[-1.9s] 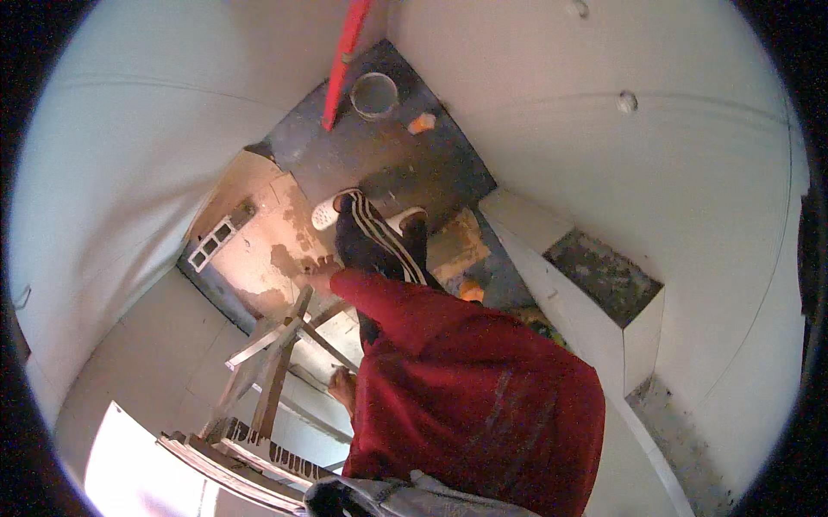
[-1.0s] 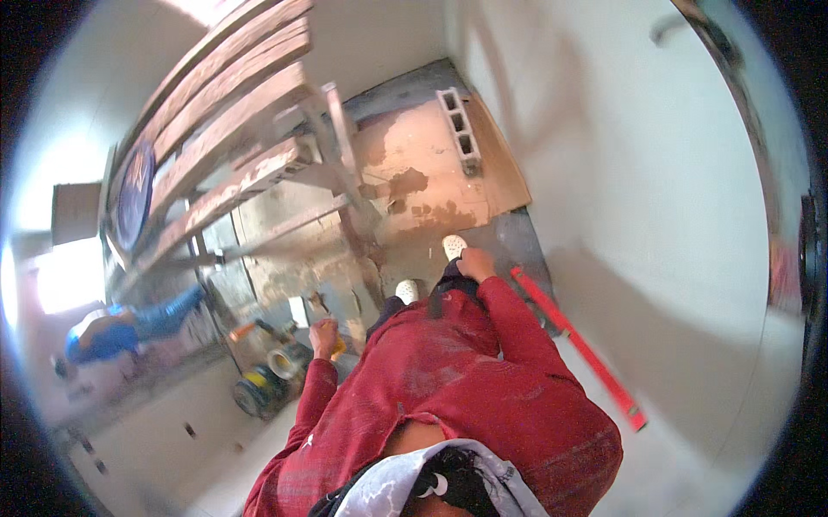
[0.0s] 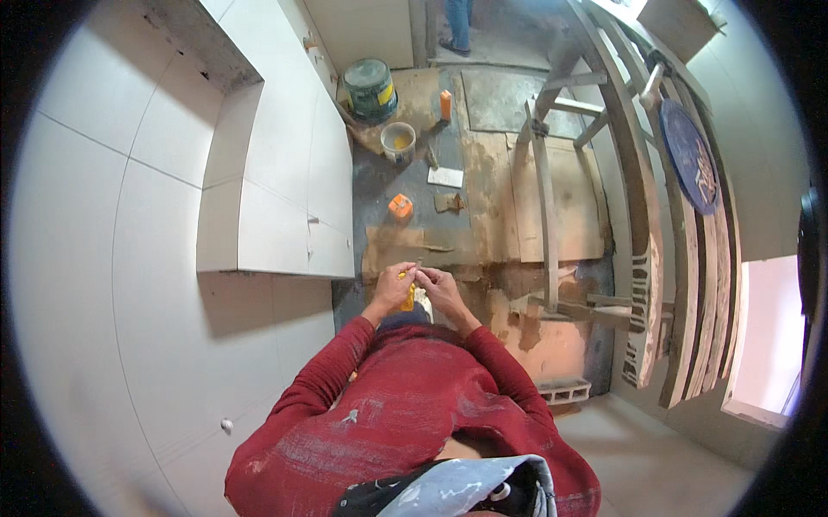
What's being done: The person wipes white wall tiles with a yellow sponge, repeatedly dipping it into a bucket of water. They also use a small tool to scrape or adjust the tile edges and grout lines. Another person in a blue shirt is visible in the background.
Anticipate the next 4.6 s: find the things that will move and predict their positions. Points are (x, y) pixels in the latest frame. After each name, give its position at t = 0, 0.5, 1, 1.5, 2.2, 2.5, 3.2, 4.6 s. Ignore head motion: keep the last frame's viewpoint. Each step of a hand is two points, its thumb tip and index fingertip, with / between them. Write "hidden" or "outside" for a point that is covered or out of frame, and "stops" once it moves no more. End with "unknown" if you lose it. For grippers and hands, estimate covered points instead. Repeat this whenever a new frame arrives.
yellow sponge: (408, 297) (369, 241) (385, 237) (374, 212) (340, 271) (337, 268) (320, 221) (322, 248)
small metal scraper blade: (418, 266) (383, 226) (373, 212) (344, 171) (280, 131) (295, 142) (291, 114) (283, 100)
left hand: (413, 269)/(412, 266) (379, 229)/(376, 232) (371, 212)/(373, 219) (356, 194)/(357, 201) (331, 247)/(332, 252) (330, 242)/(330, 243) (327, 207)/(316, 201) (322, 232)/(321, 230)
right hand: (418, 275)/(415, 274) (383, 224)/(381, 228) (400, 194)/(399, 202) (348, 165)/(347, 175) (282, 133)/(283, 142) (295, 143)/(298, 156) (290, 115)/(294, 125) (283, 101)/(289, 109)

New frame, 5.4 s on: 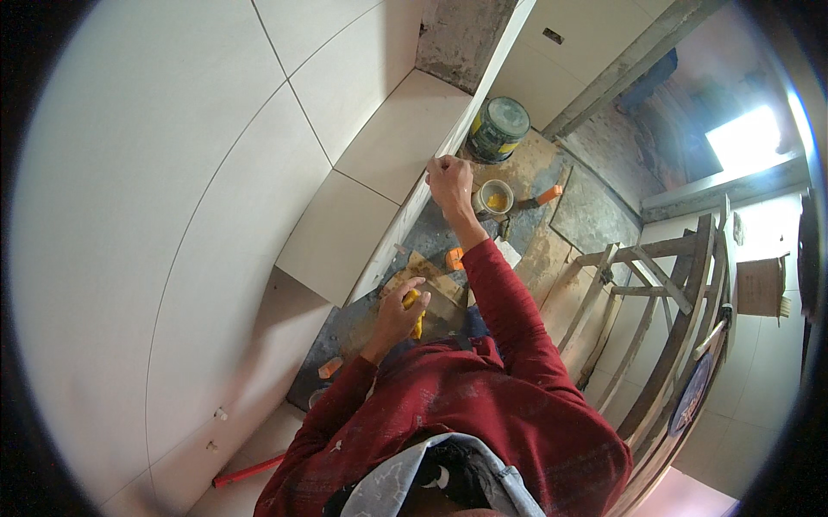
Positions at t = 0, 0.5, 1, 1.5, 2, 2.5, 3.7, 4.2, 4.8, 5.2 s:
yellow sponge: (414, 305) (404, 308) (413, 307) (405, 310) (410, 307) (454, 267) (397, 316) (399, 319) (403, 315) (409, 309)
small metal scraper blade: hidden hidden hidden (452, 148) (459, 156) (477, 259) (452, 125) (417, 171) (396, 202) (416, 237)
left hand: (427, 296)/(419, 281) (416, 299)/(409, 285) (427, 297)/(420, 284) (418, 302)/(411, 289) (420, 293)/(415, 284) (444, 242)/(456, 242) (393, 291)/(398, 297) (395, 292)/(400, 298) (402, 293)/(404, 301) (414, 285)/(418, 281)
right hand: (431, 162)/(432, 170) (439, 155)/(442, 167) (412, 200)/(418, 212) (453, 149)/(448, 163) (463, 162)/(453, 171) (483, 264)/(478, 278) (454, 127)/(449, 139) (423, 163)/(423, 175) (397, 211)/(398, 220) (432, 261)/(432, 265)

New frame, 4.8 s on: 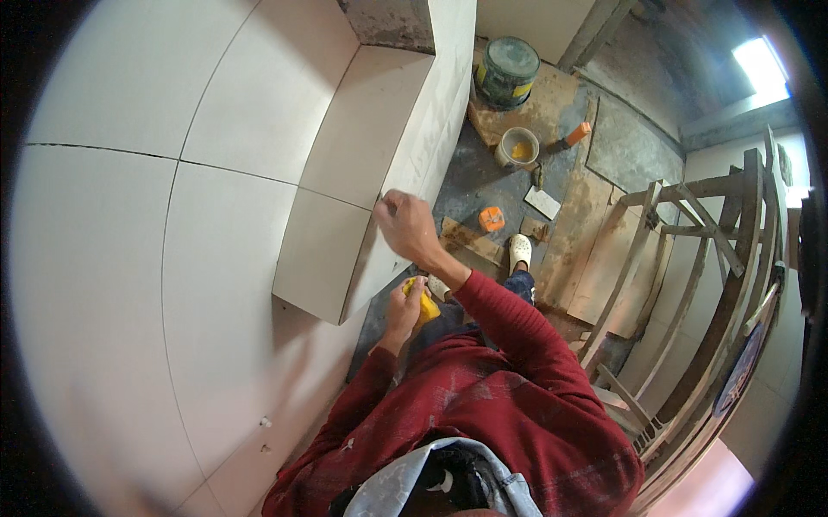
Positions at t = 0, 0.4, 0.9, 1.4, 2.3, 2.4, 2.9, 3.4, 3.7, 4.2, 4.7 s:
yellow sponge: (424, 302) (425, 299) (449, 278) (468, 216) (426, 102) (384, 181) (389, 171) (400, 125) (371, 79) (354, 81) (346, 93)
small metal scraper blade: (379, 198) (414, 227) (449, 257) (428, 253) (421, 308) (421, 311) (416, 317) (422, 315) (425, 308) (420, 312) (418, 315)
left hand: (419, 280)/(425, 286) (425, 274)/(431, 267) (434, 253)/(443, 255) (413, 246)/(424, 247) (409, 300)/(415, 302) (411, 301)/(418, 304) (407, 306)/(412, 310) (412, 302)/(418, 306) (415, 298)/(422, 301) (409, 303)/(417, 307) (407, 306)/(414, 308)
right hand: (381, 209)/(387, 216) (436, 248)/(441, 250) (446, 295)/(447, 262) (478, 234)/(473, 206) (422, 121)/(436, 97) (389, 200)/(397, 166) (392, 187)/(398, 150) (410, 140)/(406, 107) (390, 85)/(378, 60) (369, 85)/(354, 70) (362, 98)/(339, 91)

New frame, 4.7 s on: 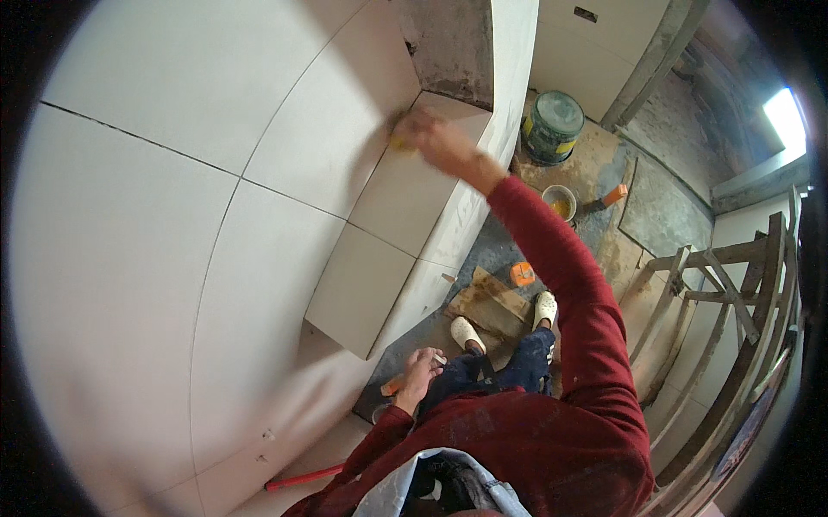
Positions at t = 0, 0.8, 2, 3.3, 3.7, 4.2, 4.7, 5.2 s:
yellow sponge: (402, 136) (415, 278) (428, 246) (347, 369) (510, 289) (554, 274) hidden hidden
small metal scraper blade: (439, 359) (442, 366) (419, 372) (407, 372) (417, 360) (466, 337) (500, 267) (510, 226)
left hand: (429, 349)/(436, 352) (432, 356)/(439, 359) (410, 364)/(415, 366) (398, 360)/(400, 360) (408, 352)/(411, 353) (458, 331)/(464, 334) (506, 266)/(501, 267) (510, 220)/(503, 216)
right hand: (417, 143)/(396, 132) (436, 282)/(428, 268) (438, 271)/(438, 248) (374, 373)/(349, 355) (524, 295)/(495, 270) (552, 273)/(554, 265) (544, 213)/(546, 212) (546, 208)/(547, 218)

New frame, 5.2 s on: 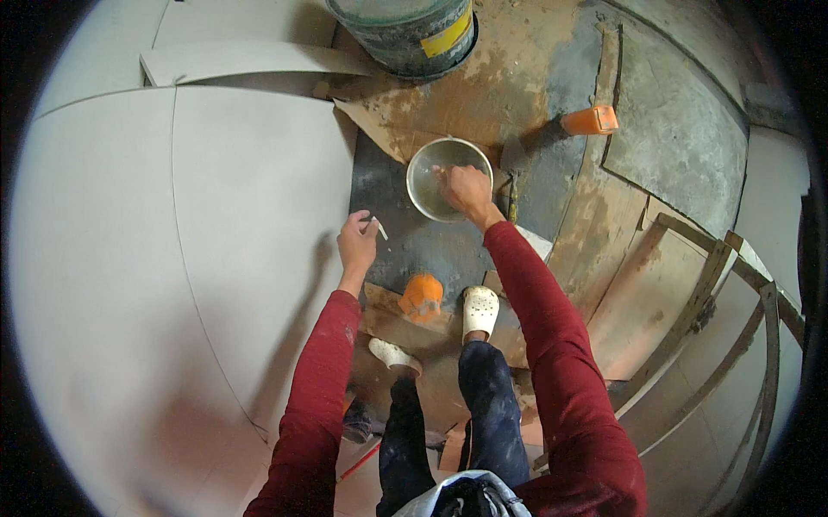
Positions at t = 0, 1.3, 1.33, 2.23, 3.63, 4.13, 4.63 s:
yellow sponge: hidden (456, 171) (455, 170) (462, 203) (176, 504) outside (214, 473)
left hand: (376, 222)/(365, 213) (445, 195)/(445, 189) (447, 197)/(447, 190) (410, 389)/(407, 381) (398, 431)/(394, 421) (397, 427)/(394, 419) (399, 422)/(397, 417)
right hand: (442, 173)/(452, 184) (452, 178)/(456, 172) (453, 175)/(458, 170) (455, 204)/(466, 180) (184, 501)/(158, 500) (209, 511)/(182, 514) (222, 469)/(201, 474)

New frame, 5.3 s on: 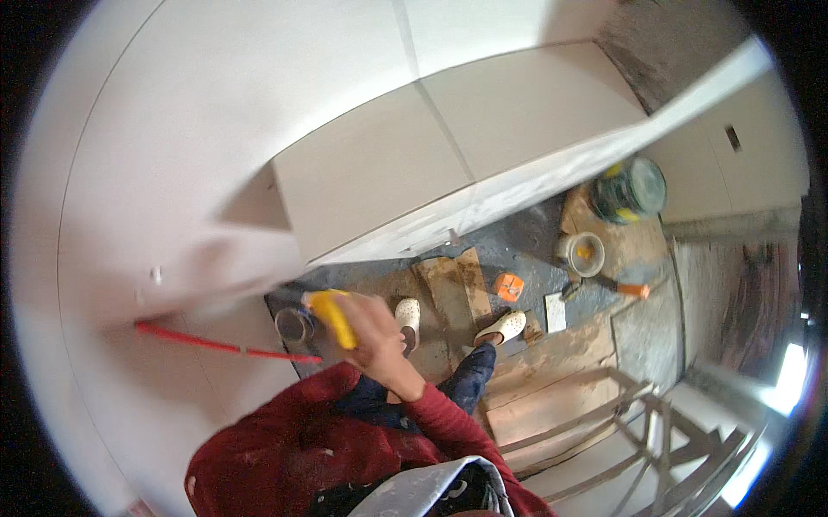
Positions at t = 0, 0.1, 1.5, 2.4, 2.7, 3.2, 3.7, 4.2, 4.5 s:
yellow sponge: (331, 317) (416, 303) (447, 375) (398, 341) (347, 332) (339, 293) (354, 283) stops
small metal scraper blade: hidden hidden hidden (494, 251) (461, 204) (467, 193) hidden hidden hidden
left hand: (406, 340)/(406, 333) (401, 326)/(408, 324) (442, 355)/(440, 361) (410, 319)/(407, 320) (352, 307)/(354, 304) (326, 246)/(339, 263) (350, 233)/(363, 253) (361, 235)/(372, 255) (361, 234)/(372, 255)
right hand: (347, 326)/(349, 297) (398, 313)/(423, 295) (551, 213)/(550, 217) (495, 262)/(485, 267) (469, 216)/(446, 222) (468, 201)/(454, 207) (472, 198)/(472, 211) (432, 221)/(433, 236) (380, 247)/(377, 264)

